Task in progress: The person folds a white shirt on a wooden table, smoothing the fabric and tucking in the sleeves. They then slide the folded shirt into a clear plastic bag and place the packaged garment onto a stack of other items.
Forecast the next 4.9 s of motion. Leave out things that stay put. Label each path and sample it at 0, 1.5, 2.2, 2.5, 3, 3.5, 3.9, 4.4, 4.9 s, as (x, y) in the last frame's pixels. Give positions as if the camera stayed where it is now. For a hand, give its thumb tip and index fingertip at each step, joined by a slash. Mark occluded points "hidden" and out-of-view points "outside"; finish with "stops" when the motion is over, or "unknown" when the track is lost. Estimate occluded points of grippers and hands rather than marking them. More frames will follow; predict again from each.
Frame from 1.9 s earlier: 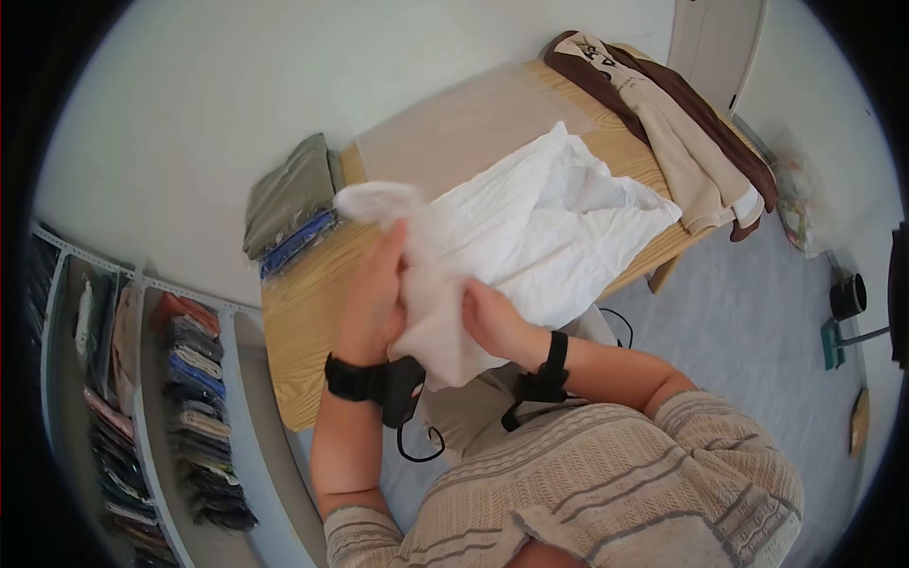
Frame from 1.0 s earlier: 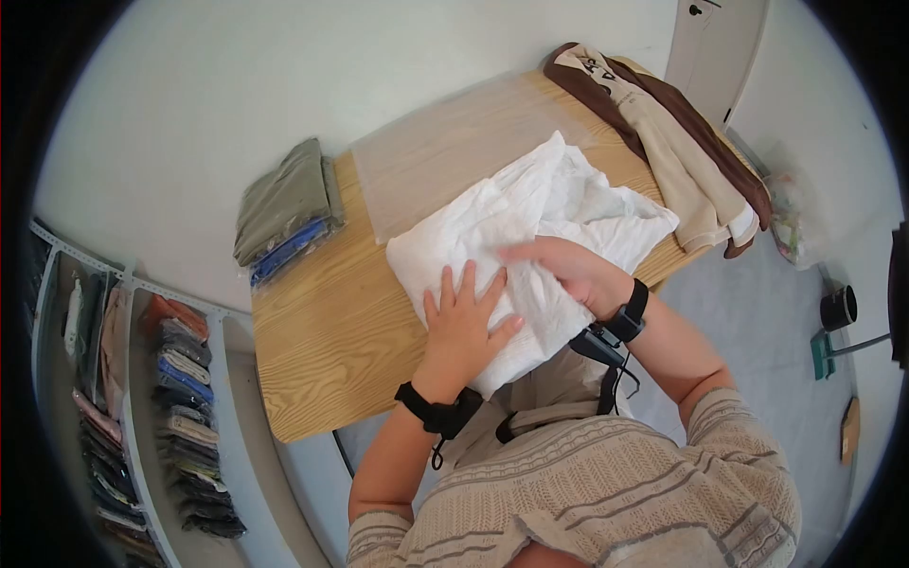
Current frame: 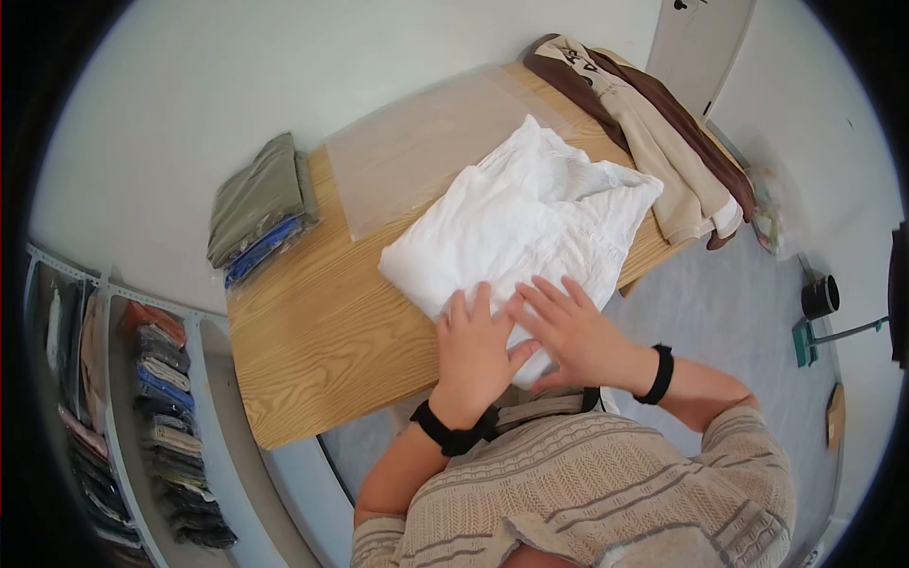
white shirt: (523, 239) (500, 274) (495, 239) (501, 238) (492, 239) (494, 245) (467, 255) (464, 284) (512, 285)
left hand: (528, 344)/(512, 299) (424, 334)/(427, 303) (413, 261)/(415, 268) (453, 252)/(427, 208) (455, 254)/(436, 224) (417, 244)/(418, 242) (366, 313)/(370, 280) (389, 373)/(421, 328) (504, 412)/(516, 363)
right hand: (544, 350)/(516, 306) (605, 277)/(585, 262) (578, 212)/(578, 215) (547, 212)/(544, 176) (538, 227)/(534, 196) (559, 201)/(544, 201) (579, 244)/(559, 223) (588, 281)/(558, 262) (566, 342)/(564, 334)

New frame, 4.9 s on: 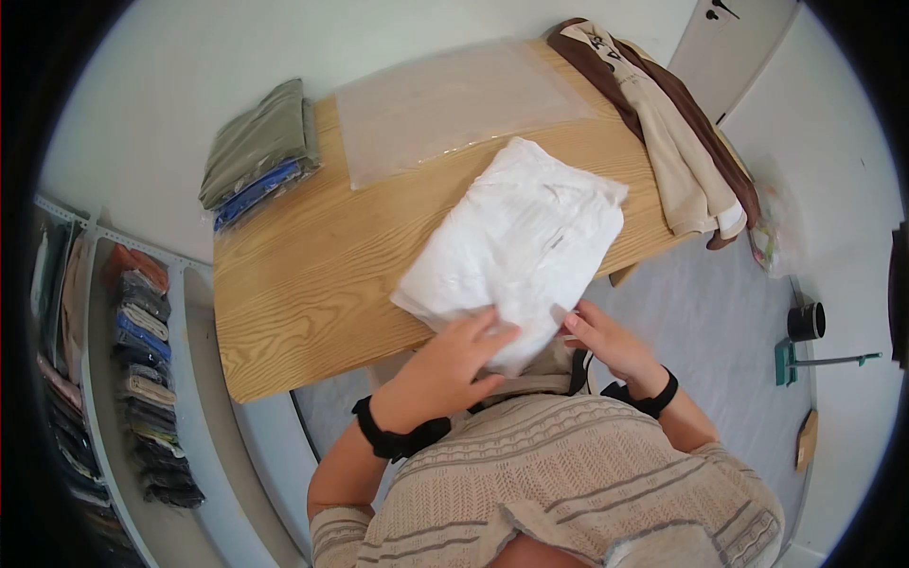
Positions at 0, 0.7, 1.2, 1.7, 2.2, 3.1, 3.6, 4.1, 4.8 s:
white shirt: (517, 248) (589, 224) (575, 207) hidden hidden (575, 208) (568, 210) (620, 243) (590, 220)
clear plastic bag: (457, 106) (457, 106) (457, 106) (459, 97) (460, 96) (408, 170) (400, 192) stops
left hand: (495, 379)/(513, 329) (511, 275)/(535, 233) (428, 167)/(428, 154) (389, 172)/(379, 173) (381, 165)/(376, 167) (418, 258)/(400, 229) (447, 281)/(419, 235) (622, 329)/(622, 262) (603, 262)/(589, 230)
right hand: (565, 315)/(561, 308) (634, 188)/(624, 168) (579, 244)/(581, 213) unknown

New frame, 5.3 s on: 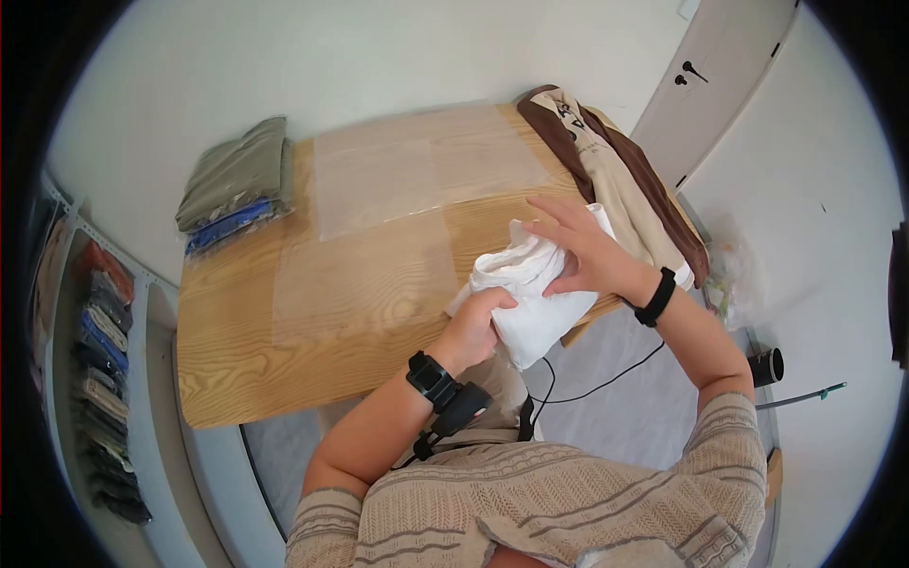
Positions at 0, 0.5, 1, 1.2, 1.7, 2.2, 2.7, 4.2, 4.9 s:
white shirt: (533, 288) (534, 290) (521, 301) (513, 314) (504, 324) (457, 343) (577, 302) (467, 327) (466, 317)
clear plastic bag: (362, 244) (362, 244) (362, 244) (362, 244) (362, 244) (362, 244) (364, 257) (380, 241) (388, 226)
left hand: (513, 298)/(531, 274) (507, 298)/(519, 276) (488, 299)/(491, 288) (466, 312)/(452, 299) (458, 414)/(433, 307) (433, 362)/(406, 313) (340, 362)/(329, 318) (347, 306)/(357, 268) (384, 321)/(404, 251)
right hand: (546, 285)/(528, 227) (550, 282)/(551, 244) (511, 283)/(498, 257) (508, 298)/(499, 273) (534, 330)/(536, 306) (470, 415)/(465, 351) (578, 340)/(588, 310) (501, 363)/(502, 304) (492, 338)/(481, 276)

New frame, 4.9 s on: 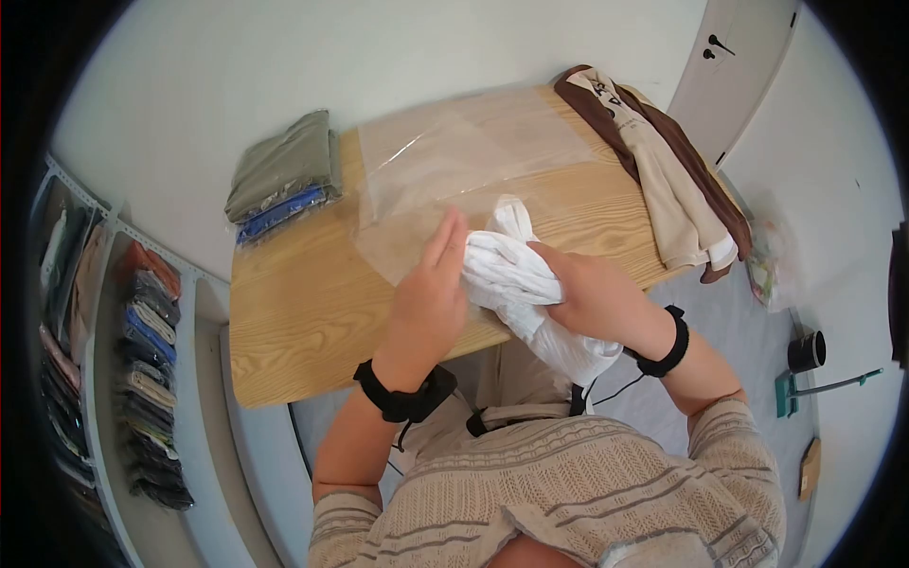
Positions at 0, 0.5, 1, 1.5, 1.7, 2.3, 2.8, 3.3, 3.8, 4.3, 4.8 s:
white shirt: (523, 281) (501, 212) (502, 250) (492, 263) (493, 272) (484, 265) (441, 240) (431, 249) (405, 264) (402, 262) (420, 261)
clear plastic bag: (443, 199) (442, 195) (437, 208) (442, 214) (451, 217) (441, 226) (400, 226) (389, 243) (369, 259) (363, 253) (391, 251)
left hand: (445, 286)/(463, 218) (487, 301)/(532, 249) (452, 315)/(472, 278) (443, 324)/(461, 291) (446, 329)/(469, 300) (451, 331)/(469, 306) (460, 327)/(477, 298) (476, 325)/(478, 306) (469, 248)/(465, 243) (486, 246)/(485, 240) (521, 291)/(525, 281)
right hand: (548, 301)/(536, 242) (533, 254)/(533, 199) (447, 322)/(432, 278) (548, 265)/(555, 249) (583, 260)/(591, 261) (526, 291)/(507, 291) (473, 268)/(449, 262) (472, 267)/(462, 259) (478, 277)/(455, 283) (459, 276)/(449, 273) (471, 266)/(463, 258)

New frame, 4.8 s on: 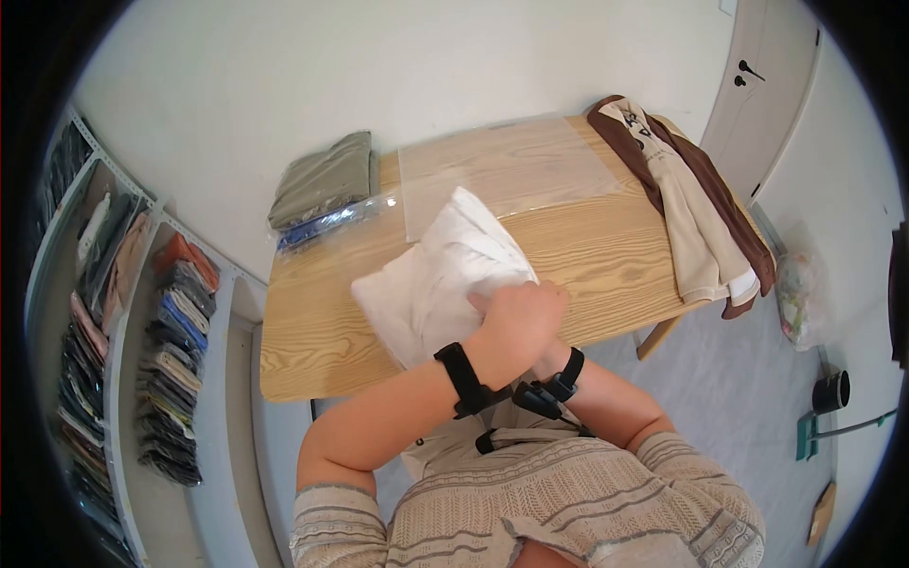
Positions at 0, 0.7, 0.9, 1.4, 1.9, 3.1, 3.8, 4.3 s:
white shirt: (443, 281) (455, 270) (451, 261) (424, 260) (400, 282) (384, 296) (380, 306) (390, 296)
clear plastic bag: (419, 270) (453, 270) (453, 270) (432, 282) (412, 306) (399, 310) (390, 315) (406, 304)
left hand: (534, 316)/(538, 307) (418, 375)/(403, 373) (423, 379)/(418, 381) (445, 408)/(445, 410) (434, 433)/(428, 438) (483, 352)/(489, 315) (492, 315)/(493, 293) (523, 292)/(522, 289)
right hand: (489, 289)/(483, 281) (451, 303)/(447, 308) (452, 289)/(446, 294) (424, 298)/(421, 297) (462, 268)/(455, 273) (444, 271)/(430, 286) (438, 252)/(429, 252) (443, 254)/(448, 248)

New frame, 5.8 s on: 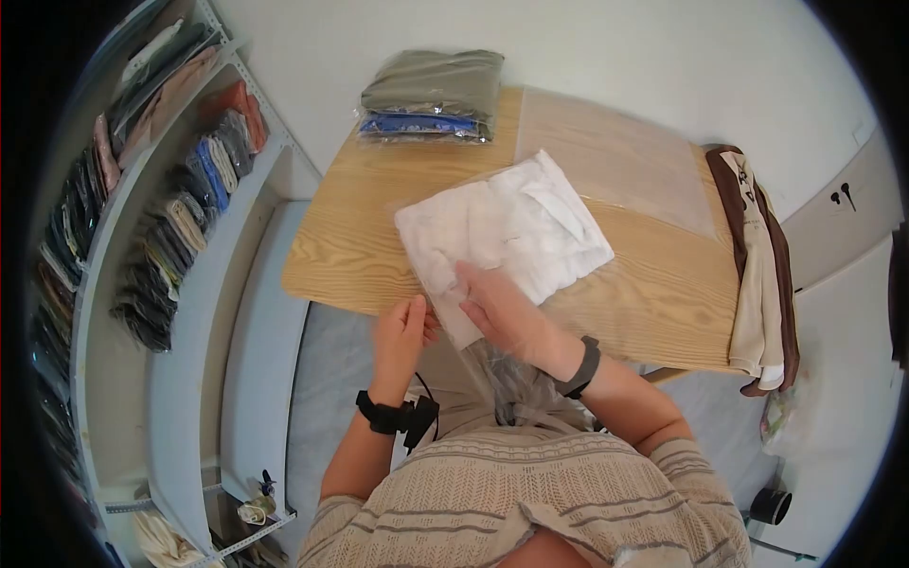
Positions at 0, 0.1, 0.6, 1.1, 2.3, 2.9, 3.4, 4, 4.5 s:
white shirt: (500, 239) (501, 240) (494, 237) (495, 236) (492, 238) (523, 216) (574, 203) (546, 241) (546, 243)
clear plastic bag: (514, 270) (515, 271) (507, 269) (513, 269) (509, 283) (529, 275) (569, 275) (541, 281) (541, 283)
left hand: (416, 297)/(428, 309) (419, 300)/(434, 316) (413, 293)/(434, 297) (437, 297)/(438, 303) (420, 328)/(428, 352) (325, 192)/(340, 202) (399, 224)/(402, 247) (458, 292)/(456, 303) (415, 307)/(416, 278)
right hand: (464, 309)/(453, 279) (457, 302)/(451, 271) (461, 313)/(443, 297) (474, 323)/(460, 299) (629, 287)/(622, 291) (697, 194)/(692, 215) (719, 255)/(710, 272) (616, 306)/(609, 311) (644, 335)/(648, 307)

